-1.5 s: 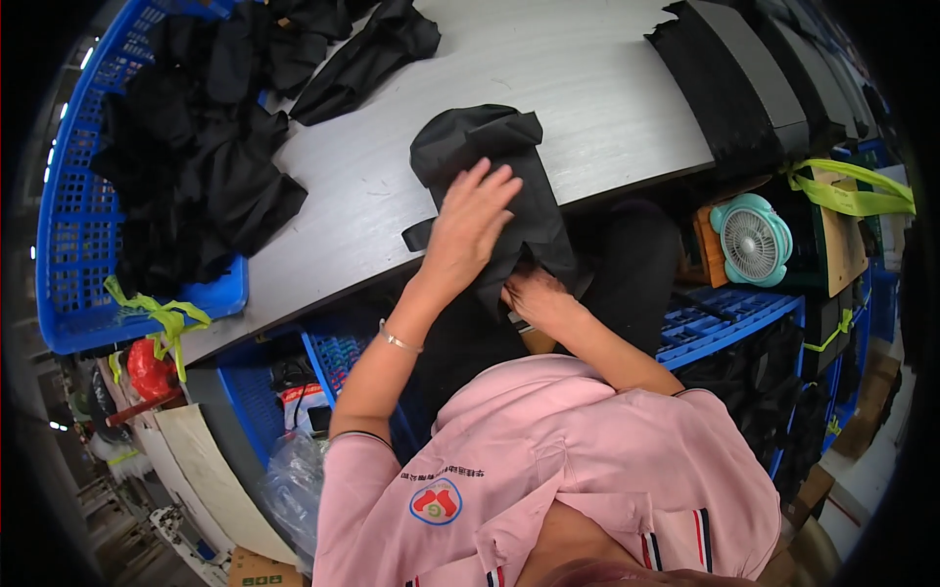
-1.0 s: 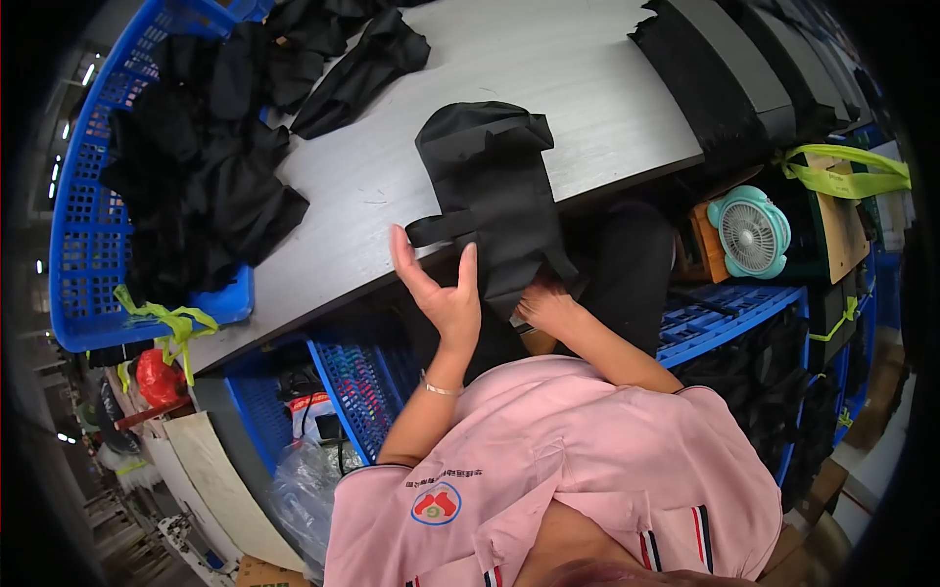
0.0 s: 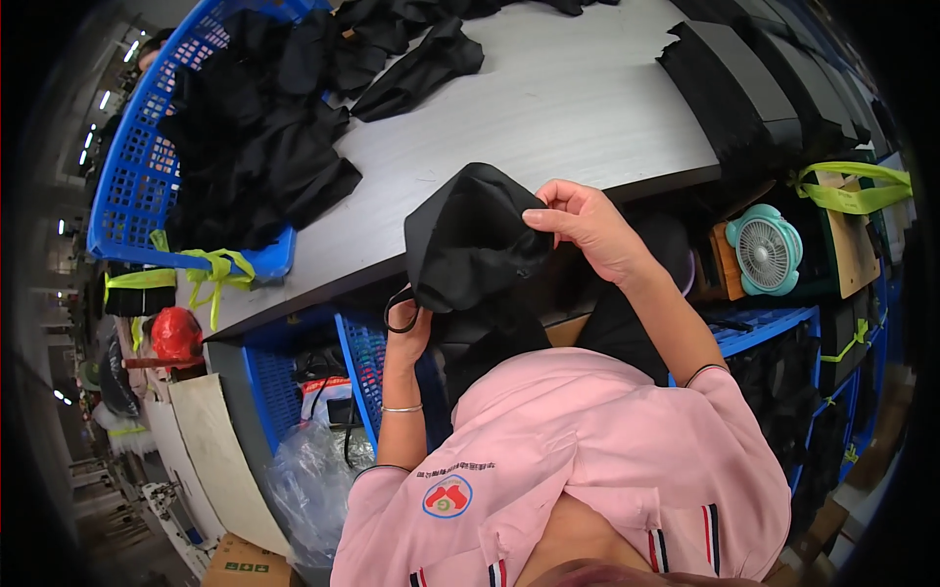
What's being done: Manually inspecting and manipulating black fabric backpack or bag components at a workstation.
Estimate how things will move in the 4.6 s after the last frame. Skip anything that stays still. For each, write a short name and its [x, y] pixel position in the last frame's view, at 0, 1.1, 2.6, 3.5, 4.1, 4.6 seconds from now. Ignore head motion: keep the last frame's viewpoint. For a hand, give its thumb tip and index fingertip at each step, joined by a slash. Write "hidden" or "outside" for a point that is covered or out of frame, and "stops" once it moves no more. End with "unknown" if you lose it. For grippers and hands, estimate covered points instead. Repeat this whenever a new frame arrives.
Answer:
black fabric pouch with loop: [477, 257] [491, 271] [492, 276] [490, 262] [593, 250] [785, 378]
left hand: [434, 295]/[440, 286] [458, 297]/[457, 304] [459, 289]/[447, 314] [466, 270]/[458, 248] [546, 308]/[559, 297] [573, 319]/[577, 311]
right hand: [532, 211]/[541, 214] [514, 217]/[520, 204] [518, 208]/[532, 190] [571, 171]/[569, 169] [641, 234]/[637, 237] [818, 385]/[818, 394]

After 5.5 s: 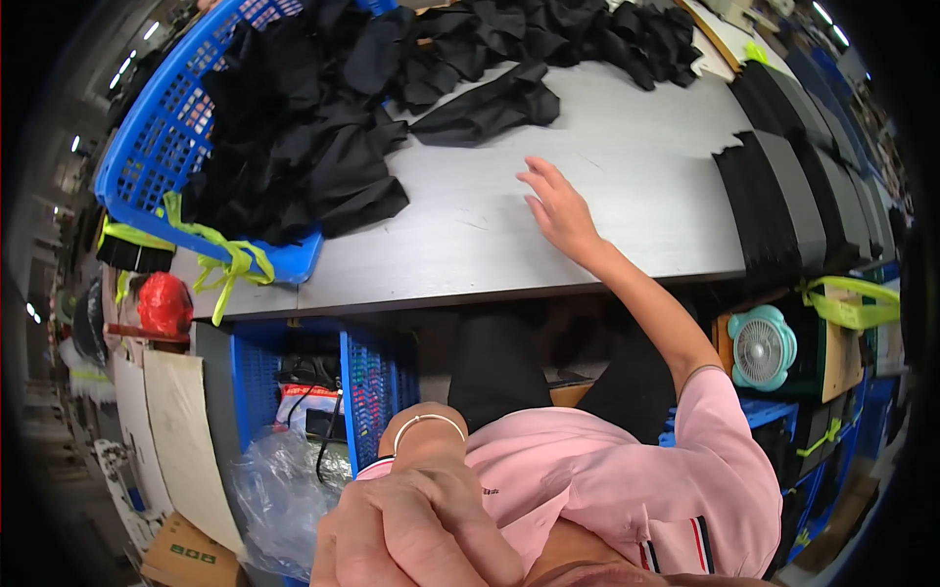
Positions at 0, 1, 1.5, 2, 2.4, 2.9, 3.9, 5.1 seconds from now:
black fabric pouch with loop: [492, 109] [524, 185] [520, 201] [585, 197] [624, 239] [607, 242] [576, 309] [543, 331]
left hand: outside [461, 247]/[449, 216] [471, 264]/[452, 240] [553, 270]/[564, 249] [666, 354]/[666, 346] [576, 201]/[582, 209] [564, 225]/[561, 229] [578, 248]/[582, 233]
right hand: [531, 201]/[523, 179] [531, 237]/[544, 200] [539, 249]/[555, 213] [574, 286]/[571, 284] [631, 240]/[622, 231] [582, 228]/[579, 221] [607, 282]/[592, 257] [499, 367]/[496, 358]

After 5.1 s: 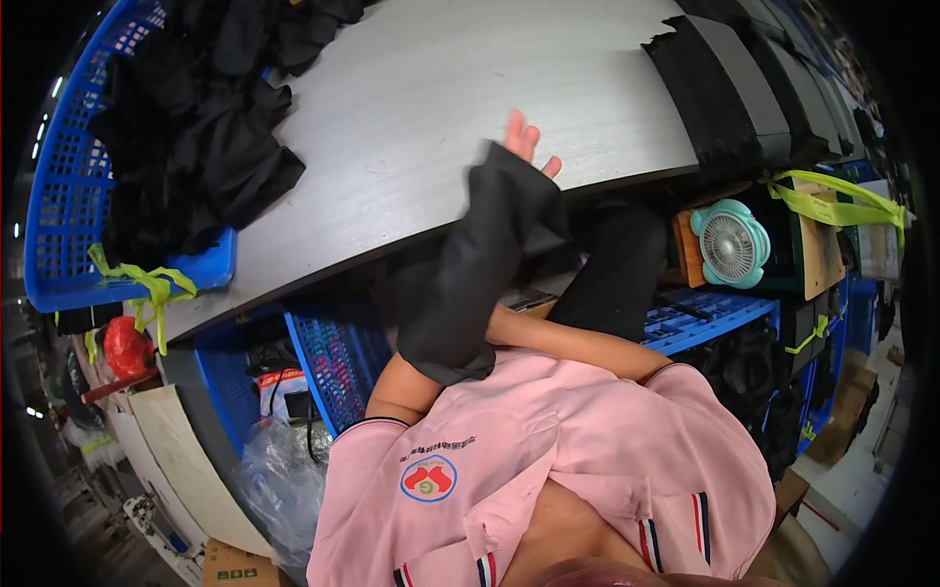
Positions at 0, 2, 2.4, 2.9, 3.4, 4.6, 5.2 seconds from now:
black fabric pouch with loop: [477, 264] [472, 244] [451, 147] [473, 109] [493, 108] [488, 102] [484, 94]
left hand: [489, 170]/[495, 151] [473, 191]/[483, 167] [423, 192]/[429, 170] [428, 157]/[396, 130] [467, 163]/[458, 146] [445, 159]/[431, 145] [432, 153]/[418, 146]
right hand: [444, 310]/[440, 300] [539, 240]/[537, 226] [547, 111]/[548, 101] [526, 158]/[531, 142] [509, 146]/[518, 128] [529, 142]/[537, 109] [564, 97]/[574, 72]

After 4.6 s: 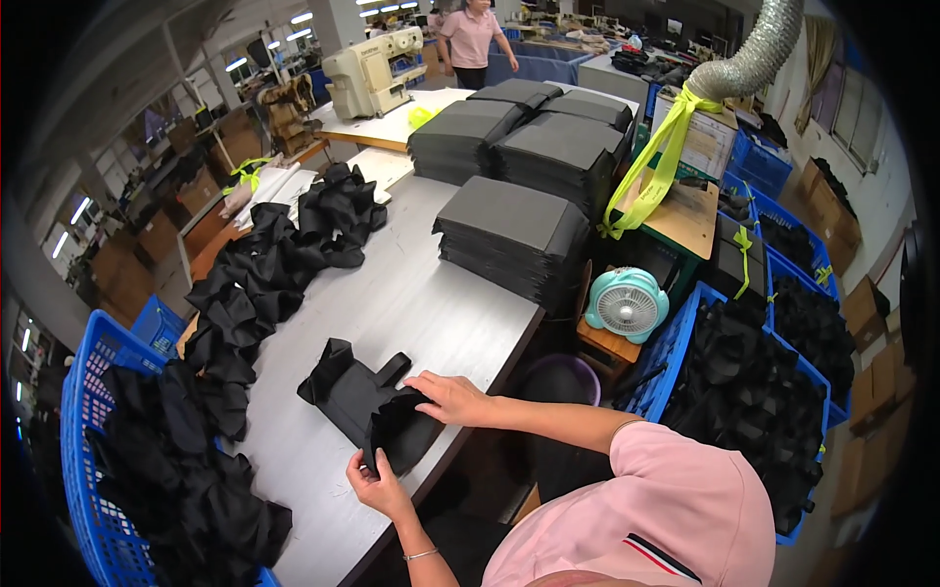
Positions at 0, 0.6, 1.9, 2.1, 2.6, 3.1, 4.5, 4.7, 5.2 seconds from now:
dark gray stiffener sheet: [507, 213] [507, 213] [453, 269] [473, 371] [461, 423] [429, 453] [475, 471] [473, 479] [464, 488]
left hand: [377, 455]/[362, 452] [367, 457]/[355, 458] [340, 460]/[334, 453] [367, 480]/[359, 471] [448, 456]/[472, 412] [431, 456]/[417, 428] [421, 508]/[421, 484] [432, 515]/[424, 502] [426, 516]/[404, 522]
right hand: [421, 406]/[406, 381] [414, 360]/[405, 339] [499, 325]/[485, 307] [498, 417]/[485, 400] [501, 481]/[482, 461] [491, 496]/[485, 439] [547, 433]/[532, 420] [546, 436]/[532, 424] [542, 445]/[529, 436]

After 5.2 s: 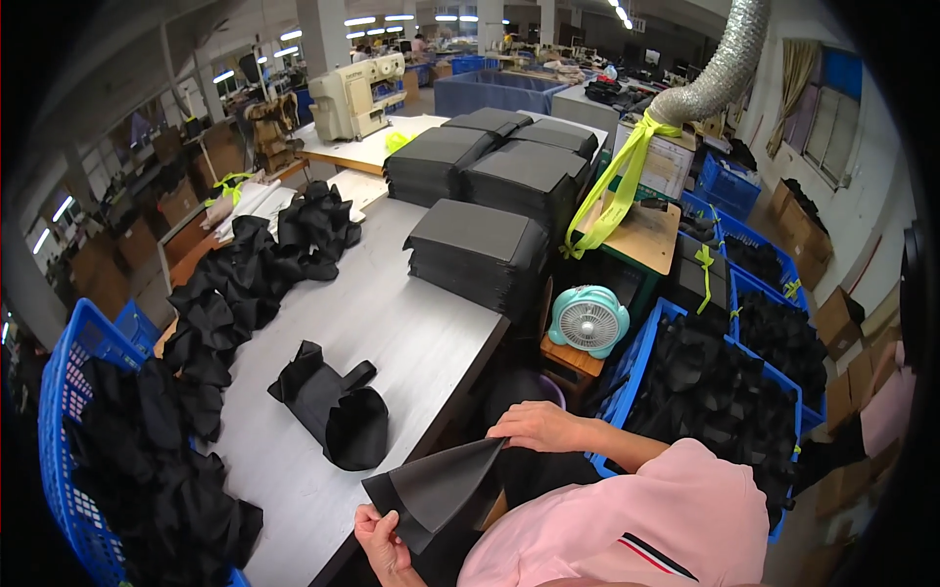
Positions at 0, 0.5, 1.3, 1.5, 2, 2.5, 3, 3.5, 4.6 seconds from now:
black fabric pouch with loop: [331, 405] [331, 405] [331, 405] [331, 405] [331, 405] [330, 392] [362, 397] [377, 380] [405, 394]
dark gray stiffener sheet: [430, 487] [432, 493] [390, 485] [387, 487] [407, 471] [407, 453] [422, 449] [437, 445] [452, 444]
left hand: [394, 515]/[373, 521] [390, 519]/[373, 512] [357, 481]/[359, 470] [360, 480]/[353, 472] [388, 472]/[374, 459] [355, 454]/[353, 434] [431, 463]/[437, 451] [424, 456]/[362, 432] [428, 453]/[402, 412]
right hand: [505, 446]/[492, 436] [511, 452]/[497, 441] [455, 482]/[453, 460] [456, 483]/[453, 464] [465, 484]/[445, 455] [453, 469]/[426, 443] [426, 459]/[428, 456] [409, 398]/[398, 392] [434, 393]/[416, 394]

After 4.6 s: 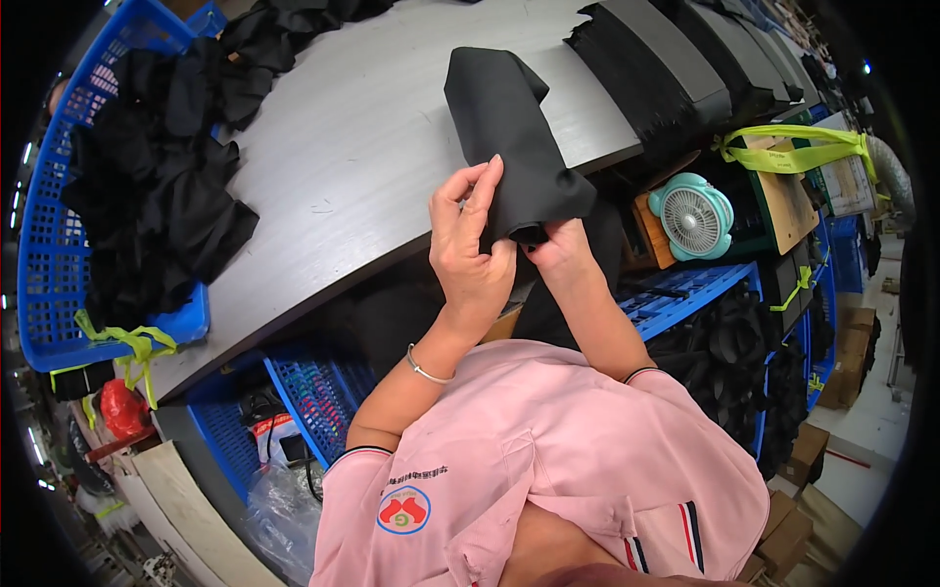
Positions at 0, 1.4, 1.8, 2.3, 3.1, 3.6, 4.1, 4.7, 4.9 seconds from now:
black fabric pouch with loop: [514, 144] [431, 133] [440, 142] [431, 144] [427, 143] [422, 146] [410, 156] [428, 188] [451, 222]
left hand: [493, 228]/[501, 162] [441, 238]/[449, 228] [445, 225]/[456, 220] [448, 221]/[464, 223] [452, 230]/[462, 216] [422, 242]/[389, 234] [384, 217]/[387, 202] [392, 194]/[401, 182] [407, 220]/[411, 203]
right hand: [540, 166]/[516, 155] [446, 237]/[442, 219] [435, 213]/[426, 190] [426, 213]/[419, 196] [422, 218]/[415, 198] [438, 221]/[429, 208] [444, 227]/[434, 212] [485, 252]/[486, 239] [517, 193]/[528, 164]

